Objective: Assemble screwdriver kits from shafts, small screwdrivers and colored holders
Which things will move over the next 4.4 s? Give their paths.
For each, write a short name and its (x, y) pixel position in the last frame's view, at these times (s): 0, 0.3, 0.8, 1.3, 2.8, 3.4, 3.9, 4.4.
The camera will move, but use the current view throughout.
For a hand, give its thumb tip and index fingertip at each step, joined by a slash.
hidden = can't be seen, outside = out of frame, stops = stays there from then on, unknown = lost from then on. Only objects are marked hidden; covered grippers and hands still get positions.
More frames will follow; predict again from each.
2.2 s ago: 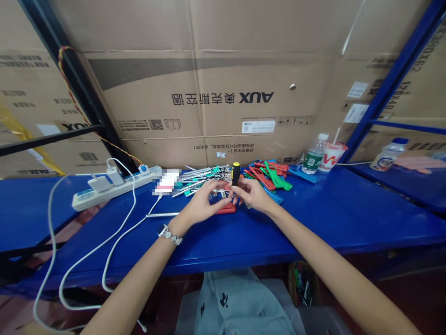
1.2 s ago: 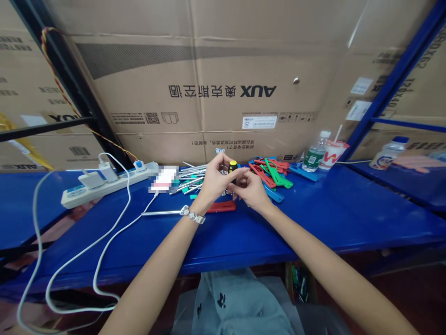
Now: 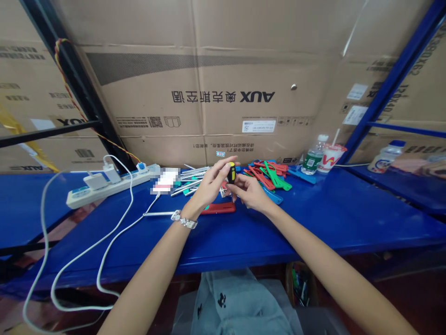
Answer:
left hand: (235, 167)/(237, 165) (242, 172)/(229, 169) (242, 171)/(230, 167) (242, 171)/(233, 164) (239, 169)/(235, 163) (237, 174)/(233, 172) (243, 173)/(235, 171) (240, 173)/(230, 168)

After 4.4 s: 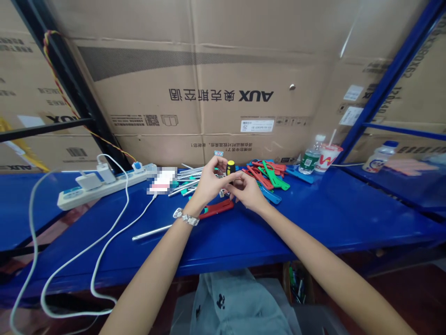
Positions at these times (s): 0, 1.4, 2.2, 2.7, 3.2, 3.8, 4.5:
black and yellow screwdriver: (231, 172) (251, 194) (251, 202) (251, 202) (251, 202) hidden hidden
red long-nosed lighter body: (217, 207) (225, 202) (226, 197) (229, 192) (243, 177) (234, 208) (236, 221)
small green plastic collar: hidden hidden (208, 213) (209, 201) (221, 170) (216, 183) hidden
left hand: (240, 173)/(229, 167) (232, 196)/(232, 199) (215, 182)/(214, 185) (205, 188)/(208, 191) (185, 161)/(197, 162) (198, 156)/(204, 171) (213, 158)/(218, 167)
right hand: (223, 184)/(227, 183) (241, 193)/(246, 193) (237, 182)/(236, 179) (242, 180)/(244, 179) (253, 174)/(252, 173) (219, 189)/(220, 197) (215, 188)/(216, 198)

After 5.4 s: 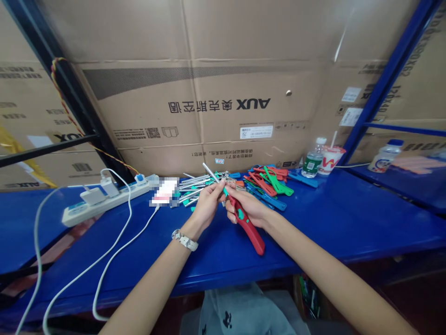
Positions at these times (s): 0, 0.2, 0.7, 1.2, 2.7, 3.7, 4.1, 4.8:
red long-nosed lighter body: (247, 226) (250, 225) (246, 226) (245, 224) (245, 211) (237, 205) (228, 180) (221, 183)
small green plastic collar: (225, 193) (218, 187) (203, 173) (203, 172) hidden hidden hidden hidden
left hand: (228, 180)/(233, 189) (230, 180)/(232, 188) (200, 162)/(204, 167) (200, 164)/(202, 168) (201, 185)/(199, 177) (214, 173)/(213, 174) (221, 170)/(219, 170) (210, 162)/(207, 164)
right hand: (223, 185)/(228, 200) (225, 185)/(228, 201) (219, 188)/(223, 204) (218, 186)/(222, 202) (217, 180)/(222, 192) (214, 189)/(215, 189) (215, 176)/(214, 180) (215, 177)/(213, 171)

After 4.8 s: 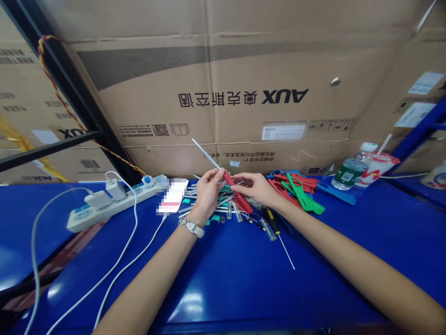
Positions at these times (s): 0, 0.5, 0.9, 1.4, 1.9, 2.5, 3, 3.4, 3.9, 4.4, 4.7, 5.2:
red long-nosed lighter body: (238, 195) (235, 186) (238, 191) (233, 191) (209, 203) (212, 208) (214, 210) (215, 210) (246, 202) (294, 186) (290, 196) (289, 200)
red plastic casing half: hidden hidden (239, 177) (235, 179) (234, 183) (235, 180) (235, 177) (233, 178) (247, 188) (287, 180) (281, 177) hidden
blue long-nosed lighter: hidden hidden hidden hidden hidden hidden hidden hidden hidden hidden (269, 180) (257, 180)
left hand: (225, 170)/(221, 171) (220, 170)/(219, 174) (220, 176)/(216, 178) (215, 176)/(213, 178) (199, 164)/(201, 163) (201, 166)/(202, 167) (201, 167)/(204, 168) (202, 168)/(204, 168) (228, 171)/(227, 170) (276, 171)/(274, 168) (266, 177)/(263, 176) (242, 199)/(247, 200)
right hand: (230, 187)/(228, 179) (233, 178)/(228, 177) (235, 174)/(229, 173) (233, 179)/(226, 177) (231, 188)/(231, 181) (232, 187)/(229, 179) (235, 183)/(227, 178) (232, 187)/(227, 172) (243, 192)/(240, 175) (287, 191)/(279, 170) (290, 183)/(280, 169) (260, 183)/(253, 176)

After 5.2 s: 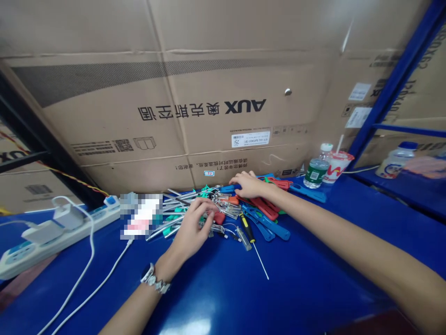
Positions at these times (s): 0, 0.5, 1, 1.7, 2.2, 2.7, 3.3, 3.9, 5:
black and yellow screwdriver: (249, 234) (249, 234) (249, 234) (249, 234) (249, 230) (249, 228) (215, 208) (223, 215) (223, 217)
blue long-nosed lighter: (230, 189) (225, 183) (240, 184) (269, 190) (221, 288) (210, 285) (206, 283) stops
left hand: (214, 212)/(219, 212) (210, 215)/(216, 214) (209, 212)/(215, 211) (206, 205)/(209, 196) (230, 263)/(236, 241) (223, 272)/(221, 254) (225, 264)/(223, 250) (222, 261)/(220, 248) (222, 262)/(219, 248)
right hand: (237, 191)/(230, 185) (234, 187)/(229, 182) (250, 185)/(241, 177) (279, 188)/(270, 177) (230, 262)/(222, 243) (247, 232)/(248, 223) (216, 214)/(223, 189) (214, 233)/(223, 216) (212, 234)/(217, 221)

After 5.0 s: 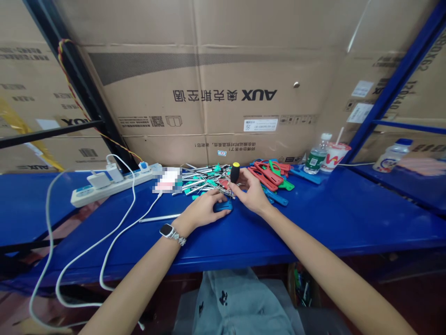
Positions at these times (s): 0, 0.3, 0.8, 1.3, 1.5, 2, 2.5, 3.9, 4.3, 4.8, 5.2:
black and yellow screwdriver: (234, 175) (245, 177) (230, 174) (233, 172) (233, 173) (226, 174) (229, 173) (236, 176) (232, 174) stops
left hand: (230, 211)/(227, 204) (230, 211)/(228, 204) (230, 211)/(228, 204) (226, 185)/(226, 180) (231, 164)/(238, 161) (232, 163)/(229, 159) (241, 171)/(230, 164) (237, 170)/(237, 167) (240, 173)/(230, 169) (236, 170)/(230, 168) (230, 166)/(231, 167)
right hand: (226, 184)/(229, 178) (222, 178)/(227, 181) (221, 185)/(233, 186) (227, 185)/(227, 188) (227, 185)/(225, 187) (220, 186)/(231, 187) (222, 187)/(235, 188) (227, 189)/(229, 188) (219, 189)/(227, 186) (218, 188)/(228, 187) (222, 189)/(226, 192)

